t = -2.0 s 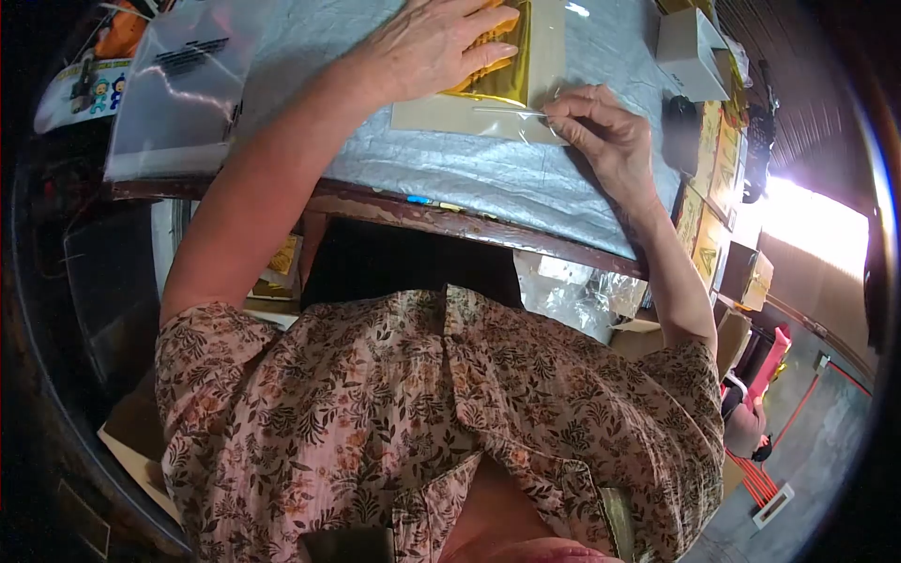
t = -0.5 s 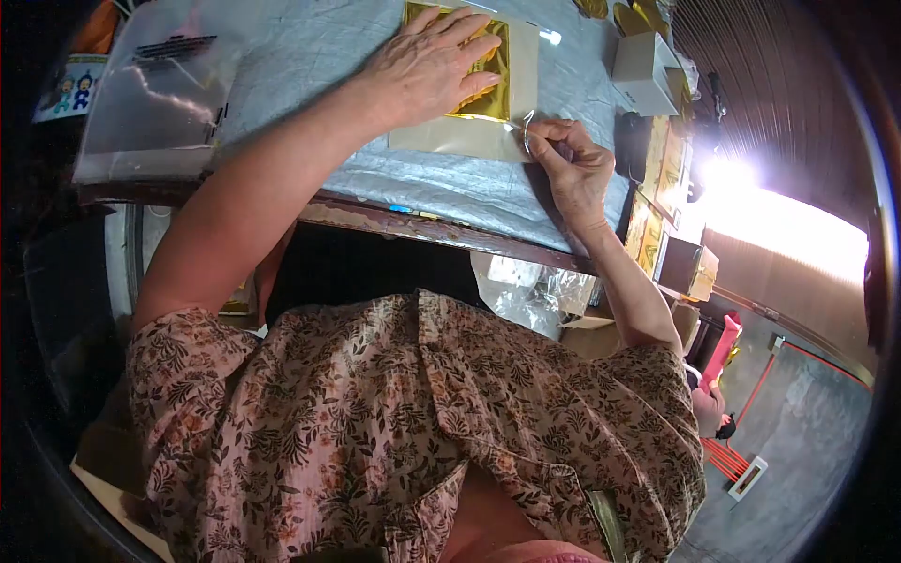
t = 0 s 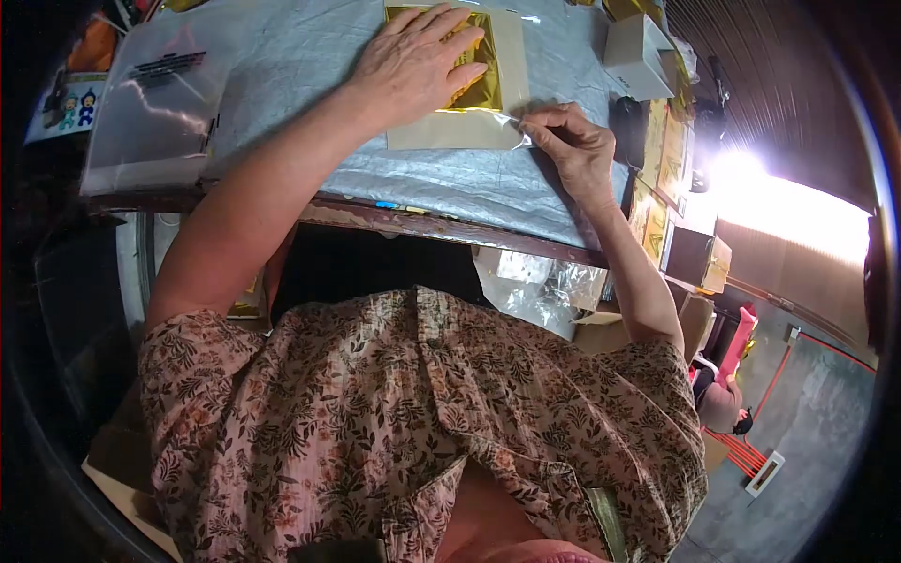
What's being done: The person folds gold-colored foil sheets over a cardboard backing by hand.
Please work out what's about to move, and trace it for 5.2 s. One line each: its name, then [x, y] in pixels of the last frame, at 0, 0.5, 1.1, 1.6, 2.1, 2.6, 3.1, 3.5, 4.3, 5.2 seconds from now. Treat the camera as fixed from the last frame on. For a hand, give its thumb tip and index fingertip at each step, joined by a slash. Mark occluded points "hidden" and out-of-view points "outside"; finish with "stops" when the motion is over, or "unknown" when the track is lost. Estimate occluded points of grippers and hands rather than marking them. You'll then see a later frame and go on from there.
folded gold foil sheet: [465, 65] [467, 64] [469, 65] [470, 65] [480, 70] [496, 81] [514, 84] stops
cardboard backing in clear plastic sleeve: [456, 75] [456, 75] [456, 75] [456, 75] [464, 78] [473, 79] [479, 83] stops
right hand: [528, 130]/[526, 122] [529, 130]/[526, 123] [529, 129]/[527, 121] [533, 125]/[510, 95] [556, 118]/[521, 83] [554, 139]/[535, 97] [581, 156]/[575, 141] [575, 159]/[569, 144] [554, 164]/[550, 151] [551, 160]/[549, 148]

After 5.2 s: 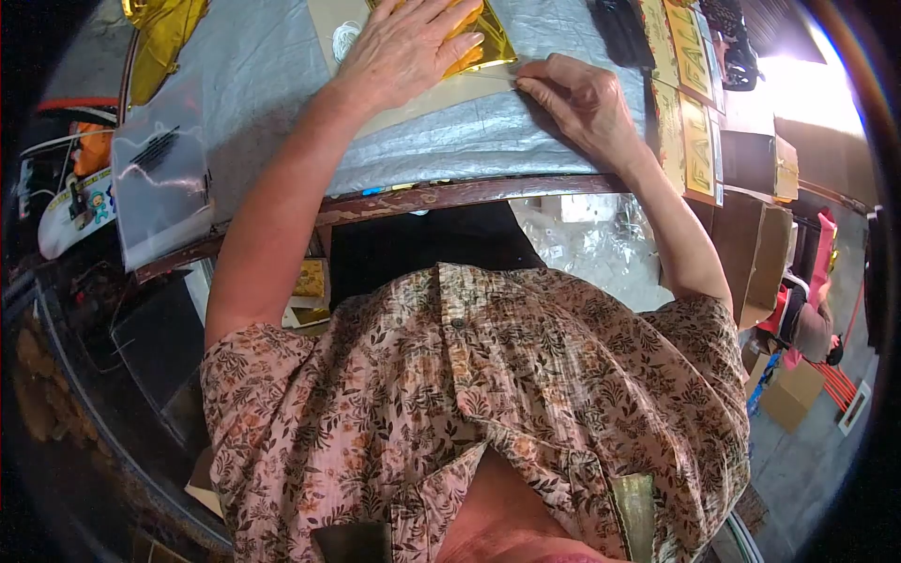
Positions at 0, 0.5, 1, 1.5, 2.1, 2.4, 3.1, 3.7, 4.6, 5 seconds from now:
right hand: [529, 87]/[523, 74] [529, 86]/[525, 73] [529, 87]/[526, 78] [522, 85]/[519, 76] [534, 90]/[531, 83] [530, 91]/[525, 84] [526, 88]/[522, 78] [528, 85]/[522, 78] [539, 96]/[538, 92] [531, 94]/[529, 88]

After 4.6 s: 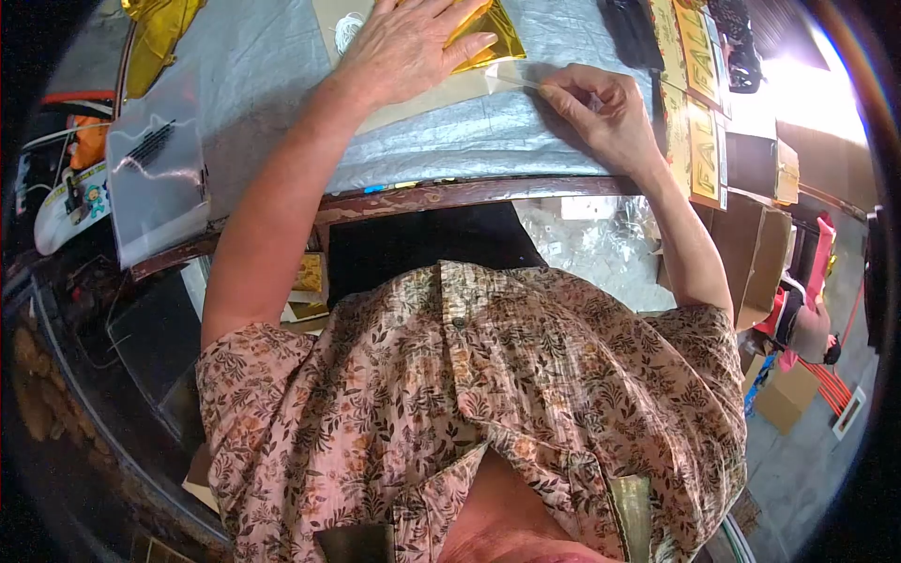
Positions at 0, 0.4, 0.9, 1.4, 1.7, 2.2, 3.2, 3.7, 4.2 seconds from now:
right hand: [547, 94]/[545, 90] [538, 92]/[537, 86] [535, 86]/[532, 77] [535, 83]/[532, 74] [548, 87]/[544, 84] [539, 86]/[537, 81] [550, 87]/[547, 83] [542, 86]/[539, 80] [535, 81]/[531, 74]

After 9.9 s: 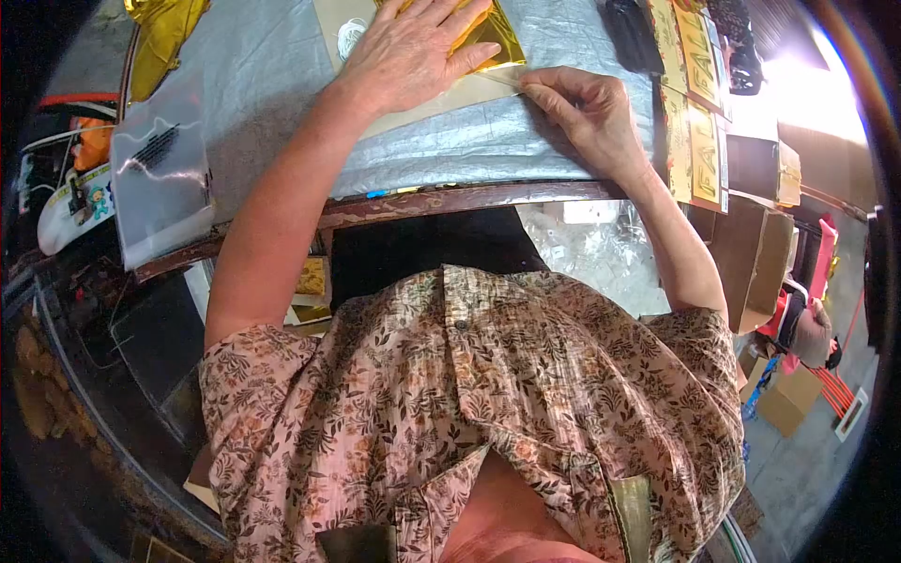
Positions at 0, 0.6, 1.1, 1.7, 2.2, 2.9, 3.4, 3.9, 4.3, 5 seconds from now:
folded gold foil sheet: hidden [469, 32] [457, 30] [449, 22] [447, 25] [441, 33] [424, 31] [397, 38] [380, 43] [371, 54]
cardboard backing in clear plastic sleeve: [421, 46] [422, 46] [419, 48] [414, 42] [415, 42] [405, 40] [400, 44] [392, 42] [379, 42] [357, 49]
right hand: [533, 93]/[524, 82] [545, 83]/[539, 78] [628, 63]/[620, 39] [547, 17]/outside [507, 7]/[512, 13] [488, 16]/[489, 21] [478, 15]/[476, 24] [450, 15]/[451, 19] [442, 25]/[435, 32] [469, 45]/[441, 46]

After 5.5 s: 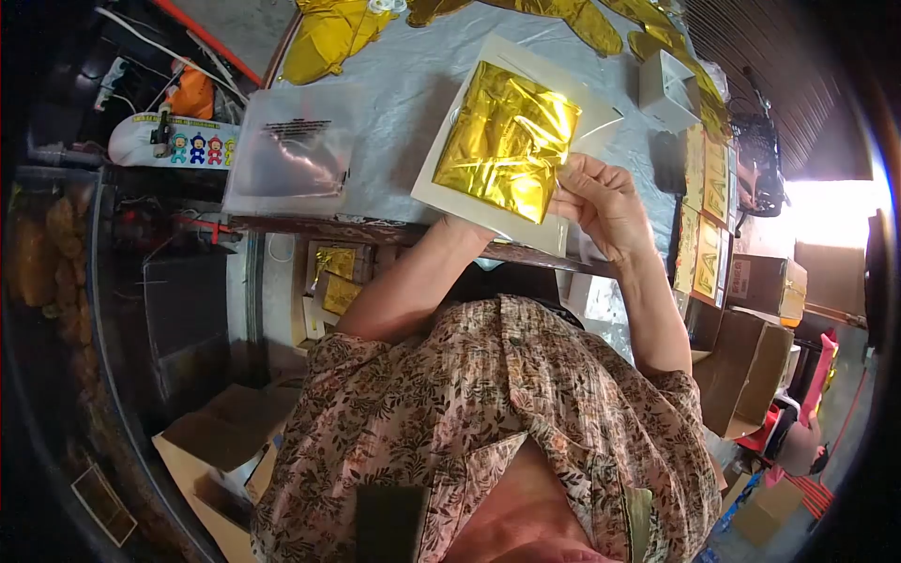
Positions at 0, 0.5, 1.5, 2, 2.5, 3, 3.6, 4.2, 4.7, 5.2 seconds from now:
folded gold foil sheet: [507, 141] [499, 140] [513, 147] [523, 154] [516, 156] [512, 136] [529, 173] [541, 189] [548, 180] [548, 169]
cardboard backing in clear plastic sleeve: [503, 142] [502, 146] [513, 149] [527, 157] [524, 158] [523, 130] [539, 159] [540, 175] [548, 165] [548, 152]
left hand: [478, 113]/[538, 111] [474, 127]/[525, 123] [433, 103]/[498, 118] [464, 129]/[514, 143] [482, 150]/[512, 149] [479, 142]/[518, 136] [498, 132]/[494, 107] [507, 117]/[514, 120] [522, 95]/[522, 105] [518, 88]/[534, 90]
right hand: [564, 167]/[552, 167] [558, 162]/[546, 169] [572, 173]/[562, 176] [575, 182]/[563, 180] [585, 190]/[579, 185] [577, 190]/[564, 183] [608, 181]/[595, 177] [609, 158]/[594, 160] [623, 149]/[603, 151] [627, 146]/[605, 148]

